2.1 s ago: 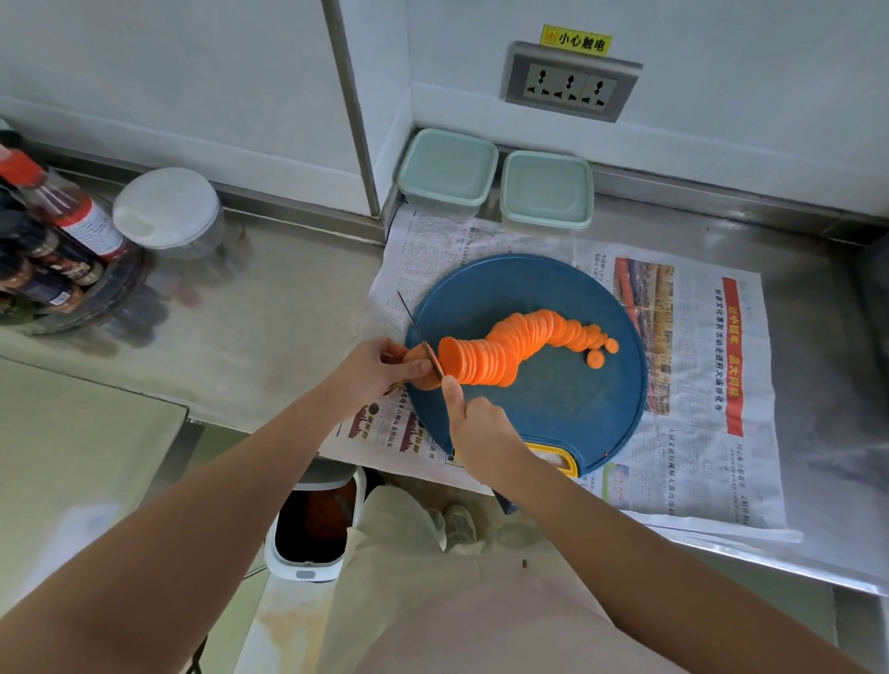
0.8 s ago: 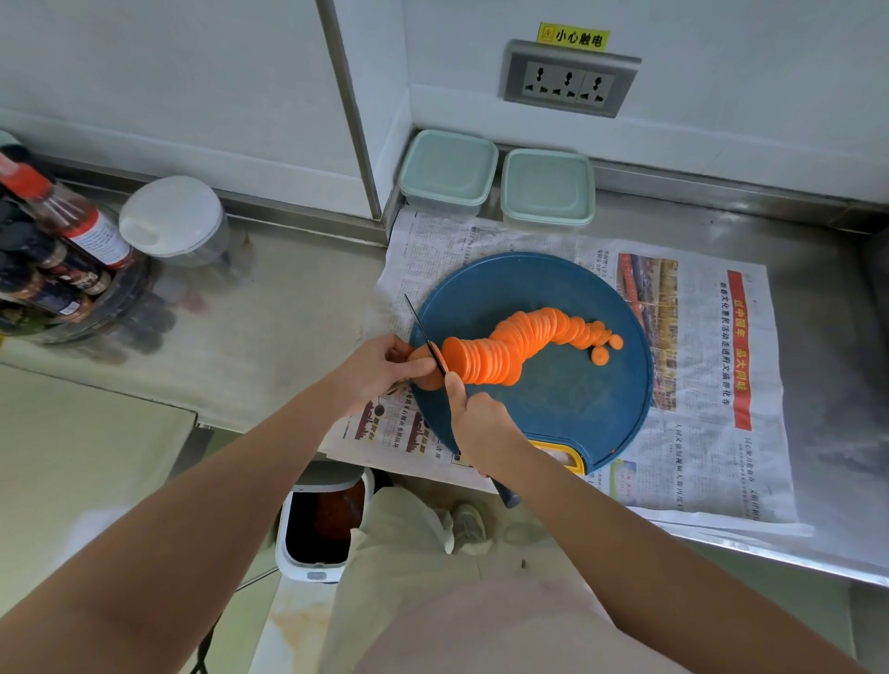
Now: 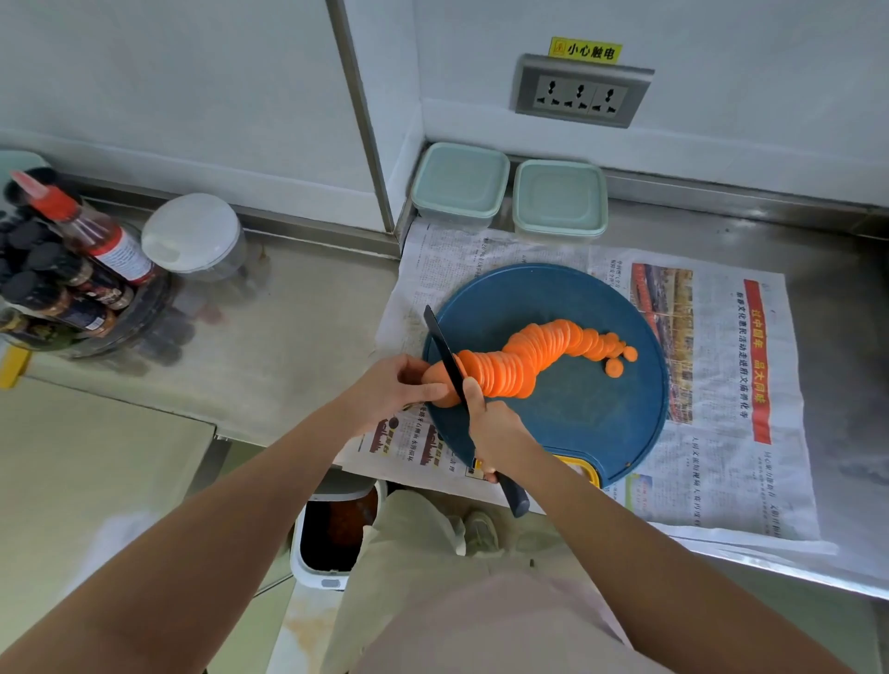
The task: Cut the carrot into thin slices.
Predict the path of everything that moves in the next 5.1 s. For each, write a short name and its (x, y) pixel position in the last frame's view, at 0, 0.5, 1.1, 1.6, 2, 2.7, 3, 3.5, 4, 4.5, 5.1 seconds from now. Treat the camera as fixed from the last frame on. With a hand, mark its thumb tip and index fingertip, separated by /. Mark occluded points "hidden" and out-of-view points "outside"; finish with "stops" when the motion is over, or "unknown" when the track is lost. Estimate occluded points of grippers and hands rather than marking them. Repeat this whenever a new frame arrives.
right hand: (464, 378)/(467, 434) (482, 361)/(495, 425) (474, 395)/(482, 453) (473, 420)/(480, 426) unknown

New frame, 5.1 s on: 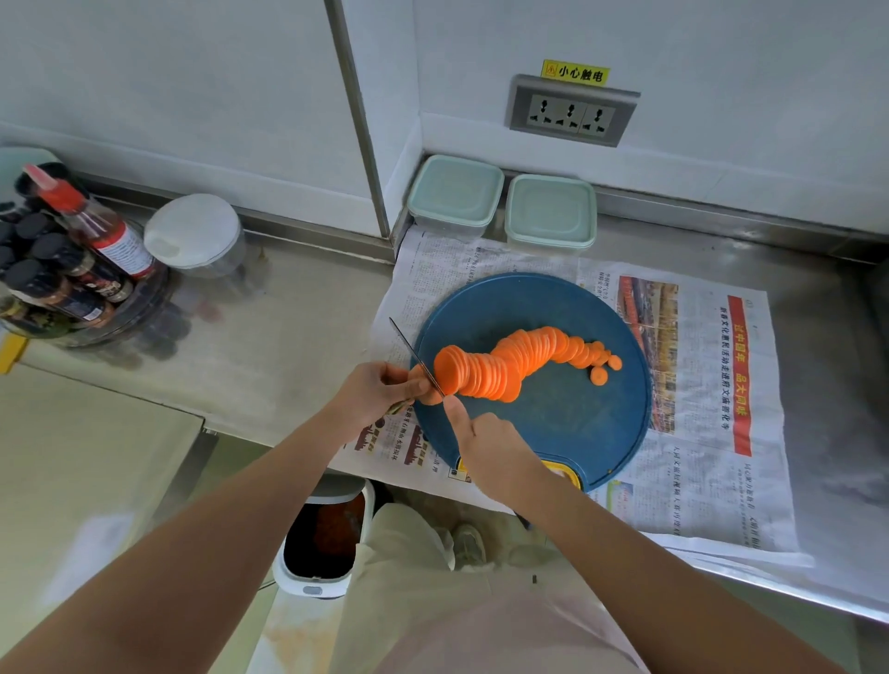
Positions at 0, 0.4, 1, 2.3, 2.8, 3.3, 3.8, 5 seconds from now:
black kitchen knife: (436, 388) (431, 387) (427, 383) (427, 378) (426, 378) (450, 389) (439, 392) (422, 400)
right hand: (459, 416)/(468, 434) (439, 394)/(459, 438) (445, 407)/(433, 414) (435, 384)/(440, 433) (432, 382)/(439, 429) (461, 368)/(467, 427) (465, 421)/(467, 419) (434, 416)/(457, 462)

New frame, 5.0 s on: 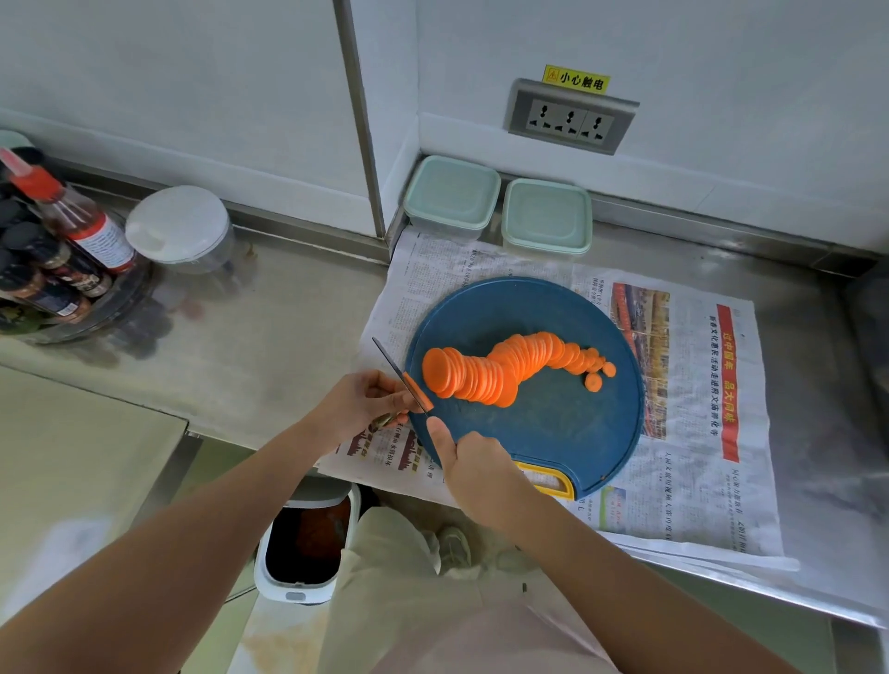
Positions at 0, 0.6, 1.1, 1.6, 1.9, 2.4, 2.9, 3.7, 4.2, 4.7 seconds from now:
black kitchen knife: (420, 406) (423, 401) (418, 398) (418, 396) (418, 392) (442, 390) (438, 407) (435, 397) (434, 400) (428, 399)
left hand: (416, 398)/(402, 403) (422, 403)/(401, 401) (415, 397)/(402, 399) (410, 392)/(402, 398) (417, 396)/(405, 396) (410, 380)/(407, 388) (417, 394)/(410, 384) (411, 388)/(402, 386) (413, 388)/(404, 385) (416, 391)/(403, 396)
right hand: (432, 422)/(454, 469) (437, 415)/(447, 460) (425, 408)/(442, 451) (444, 397)/(440, 427) (427, 392)/(440, 437) (451, 381)/(463, 434) (447, 406)/(460, 466) (446, 402)/(451, 445) (444, 405)/(454, 455) (442, 408)/(463, 460)

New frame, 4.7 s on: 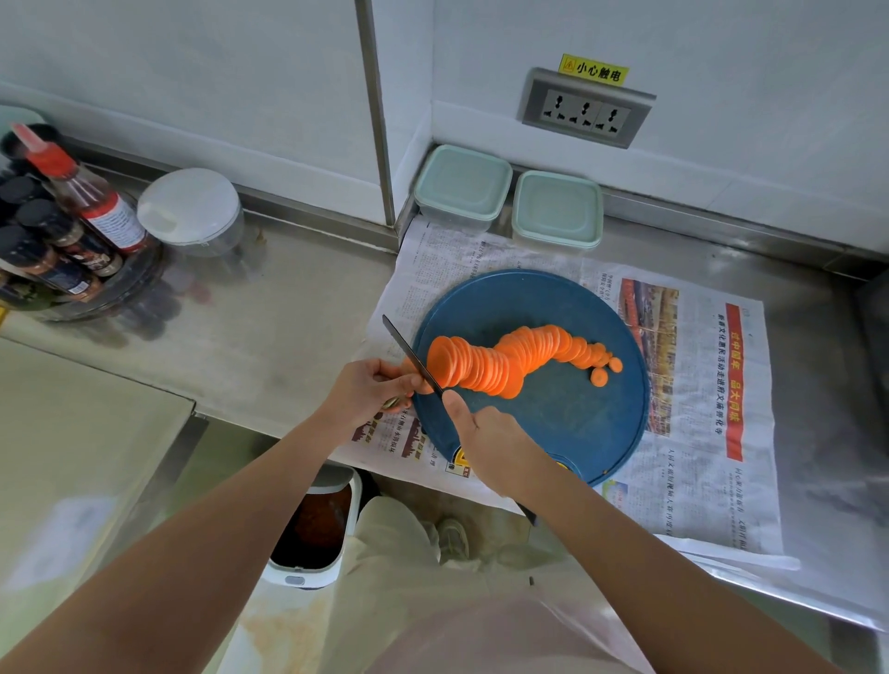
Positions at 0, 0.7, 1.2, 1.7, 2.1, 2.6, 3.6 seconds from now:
black kitchen knife: (435, 386) (422, 381) (415, 371) (420, 376) (441, 385) stops
right hand: (448, 396)/(468, 448) (429, 392)/(453, 437) (423, 369)/(435, 414) (420, 378)/(429, 423) (447, 373)/(465, 427) (445, 370)/(460, 428) (449, 383)/(453, 435)

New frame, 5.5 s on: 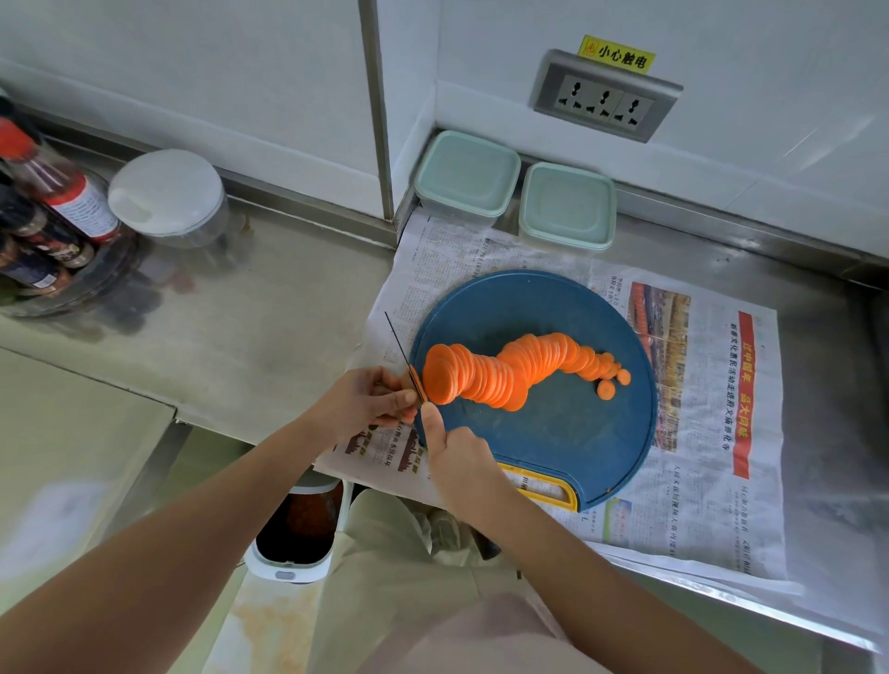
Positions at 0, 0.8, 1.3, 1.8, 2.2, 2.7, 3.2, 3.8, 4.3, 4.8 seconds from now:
black kitchen knife: (421, 397) (418, 394) (418, 386) (426, 386) (447, 399) (429, 397) (422, 418) (426, 398) stops
right hand: (436, 456)/(465, 400) (430, 418)/(447, 428) (432, 409)/(437, 430) (435, 393)/(442, 440) (450, 388)/(465, 449) (457, 437)/(470, 400) (428, 436)/(439, 482) (446, 454)/(440, 384) (444, 423)/(449, 390) (445, 443)/(457, 390)

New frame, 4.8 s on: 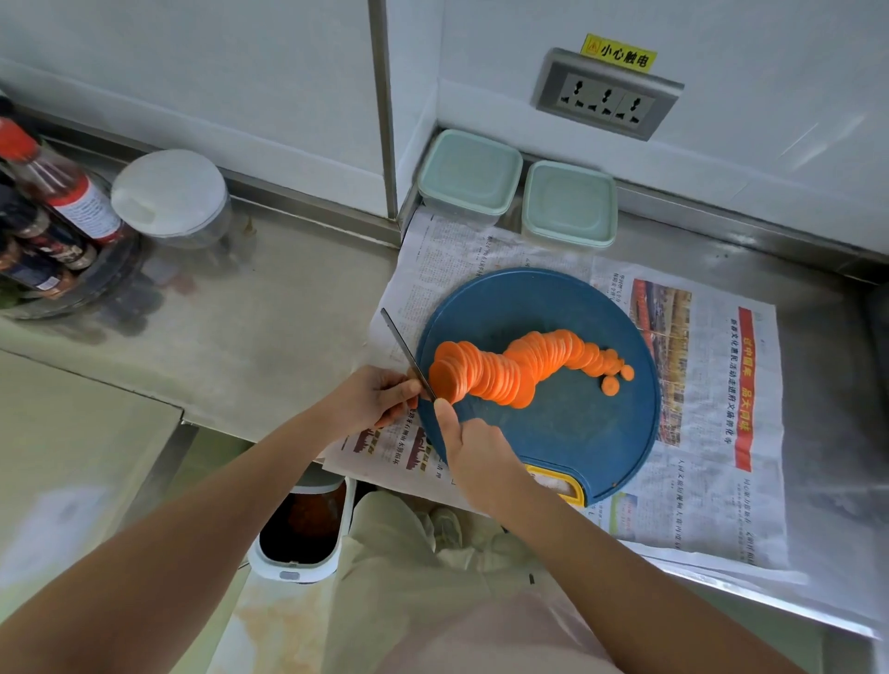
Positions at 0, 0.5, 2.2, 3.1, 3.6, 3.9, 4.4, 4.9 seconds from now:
black kitchen knife: (429, 392) (432, 383) (426, 387) (435, 388) (434, 388) (446, 395) (503, 359) (513, 357)
carrot end piece: (418, 384) (417, 383) (416, 382) (425, 389) (427, 389) (430, 394) (403, 355) (439, 348)
left hand: (421, 383)/(411, 409) (423, 381)/(412, 407) (422, 384)/(413, 406) (430, 391)/(426, 414) (433, 392)/(419, 416) (434, 395)/(426, 417) (420, 371)/(407, 383) (479, 424)/(433, 340)
right hand: (454, 439)/(464, 387) (444, 377)/(461, 429) (428, 399)/(443, 447) (457, 431)/(475, 381) (434, 394)/(440, 440) (445, 381)/(460, 439) (477, 369)/(523, 411) (506, 389)/(515, 415)

